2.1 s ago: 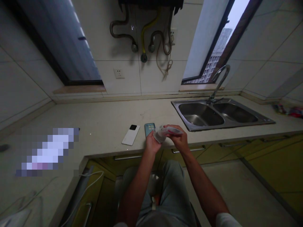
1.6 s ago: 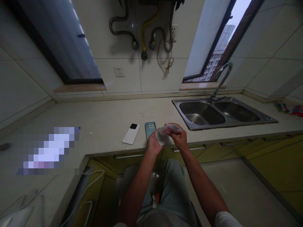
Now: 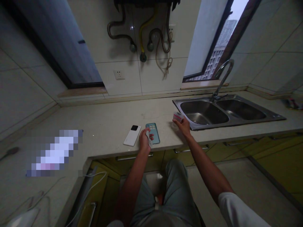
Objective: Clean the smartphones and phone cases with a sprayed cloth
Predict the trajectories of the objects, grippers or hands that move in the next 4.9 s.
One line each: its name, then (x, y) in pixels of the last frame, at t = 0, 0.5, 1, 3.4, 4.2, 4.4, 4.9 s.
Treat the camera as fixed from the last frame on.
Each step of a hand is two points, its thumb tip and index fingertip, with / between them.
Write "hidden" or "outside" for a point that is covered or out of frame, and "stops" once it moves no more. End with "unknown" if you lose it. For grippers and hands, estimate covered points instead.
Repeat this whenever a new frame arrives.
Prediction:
small white cloth: (157, 138) (152, 136) (161, 138) (154, 130) (152, 130) (151, 129) (157, 125)
teal cartoon phone case: (153, 133) (153, 133) (153, 133) (154, 137) (154, 137) stops
right hand: (173, 120)/(176, 118) (174, 122)/(178, 118) (162, 133)/(161, 134) (151, 138)/(146, 135) (153, 129)/(151, 126) (152, 131)/(151, 128) (158, 129)/(158, 127)

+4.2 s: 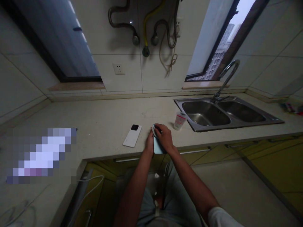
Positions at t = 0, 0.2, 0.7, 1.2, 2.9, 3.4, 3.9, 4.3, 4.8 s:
small white cloth: (154, 130) (153, 130) (160, 126) (155, 131) (153, 129) (160, 133) (163, 118) (158, 113) (155, 126)
teal cartoon phone case: (158, 139) (158, 139) (160, 141) (159, 139) (158, 136) (162, 121) (161, 118) (161, 120) (158, 117)
right hand: (155, 130)/(153, 126) (155, 132)/(154, 128) (161, 129)/(161, 127) (156, 137)/(153, 136) (153, 134)/(151, 135) (164, 139)/(159, 140) (165, 124)/(163, 123) (159, 113)/(157, 114) (156, 127)/(154, 130)

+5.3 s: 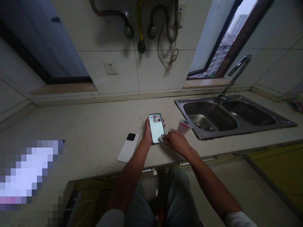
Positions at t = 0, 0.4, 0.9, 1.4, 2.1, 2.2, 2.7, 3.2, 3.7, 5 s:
small white cloth: (161, 139) (160, 125) (157, 121) (160, 132) (166, 116) (160, 119) (152, 130) (160, 127) (156, 136) (155, 137)
teal cartoon phone case: (157, 128) (159, 131) (157, 133) (155, 131) (159, 135) (159, 136) (156, 134) stops
left hand: (149, 118)/(159, 117) (152, 118)/(161, 120) (153, 119)/(158, 121) (150, 118)/(156, 121) (155, 122)/(161, 120) (153, 120)/(161, 120) (146, 119)/(158, 118) (149, 120)/(159, 119) (147, 120)/(157, 118) (146, 121)/(155, 121)
right hand: (165, 140)/(164, 141) (164, 127)/(163, 128) (158, 118)/(156, 118) (161, 129)/(160, 128) (169, 117)/(169, 113) (163, 121)/(160, 116) (158, 142)/(148, 136) (163, 139)/(157, 132) (155, 146)/(154, 136) (157, 143)/(151, 139)

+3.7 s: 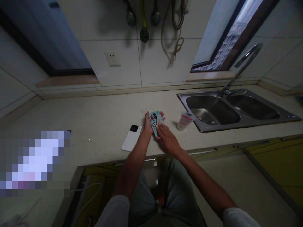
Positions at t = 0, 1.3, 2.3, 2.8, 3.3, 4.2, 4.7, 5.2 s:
small white cloth: (159, 127) (158, 128) (154, 122) (160, 132) (167, 129) (168, 131) (169, 130) (159, 112)
teal cartoon phone case: (157, 124) (158, 124) (159, 132) (159, 137) (163, 132) (164, 129) stops
white smartphone: (132, 137) (132, 137) (132, 137) (132, 137) (132, 137) (134, 137) (147, 128) (153, 127)
left hand: (150, 112)/(160, 110) (149, 113)/(157, 113) (148, 119)/(155, 117) (143, 121)/(151, 120) (151, 119)/(152, 117) (140, 134)/(132, 127) (146, 118)/(151, 115) (144, 112)/(156, 112)
right hand: (158, 137)/(156, 127) (159, 134)/(153, 130) (157, 133)/(154, 126) (161, 134)/(159, 134) (168, 128)/(165, 127) (171, 131)/(168, 131) (173, 131)/(170, 131) (162, 117)/(159, 112)

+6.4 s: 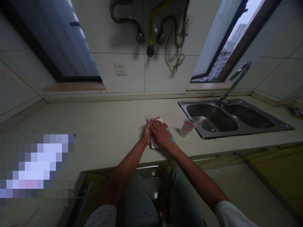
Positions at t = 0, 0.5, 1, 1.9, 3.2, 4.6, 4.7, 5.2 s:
small white cloth: hidden (158, 130) (158, 125) (158, 129) (158, 130) (150, 147) (149, 146) (161, 135)
white smartphone: (156, 134) (156, 133) (155, 132) (154, 130) (152, 129) stops
left hand: (148, 119)/(159, 117) (148, 119)/(158, 117) (147, 119)/(156, 117) (145, 119)/(154, 115) (142, 118)/(151, 115) (138, 118)/(148, 113) (139, 119)/(149, 113) (142, 118)/(151, 117)
right hand: (152, 133)/(147, 124) (157, 141)/(156, 132) (153, 140)/(155, 128) (155, 144)/(155, 133) (157, 139)/(155, 130) (151, 144)/(151, 147) (149, 146)/(149, 147) (162, 142)/(160, 138)

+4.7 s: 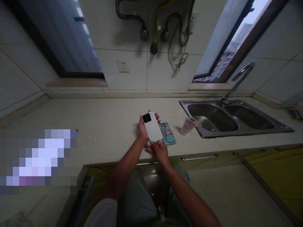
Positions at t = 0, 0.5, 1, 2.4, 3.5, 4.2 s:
small white cloth: (150, 143) (162, 132) (153, 137) (159, 122) (150, 120) hidden
left hand: (141, 116)/(151, 111) (144, 116)/(153, 115) (142, 117)/(156, 116) (144, 117)/(156, 117) (144, 117)/(156, 116) (145, 116)/(158, 115)
right hand: (150, 142)/(150, 144) (163, 139)/(161, 135) (158, 144)/(154, 140) (159, 123)/(156, 122) (150, 128)/(144, 124) (160, 136)/(153, 135)

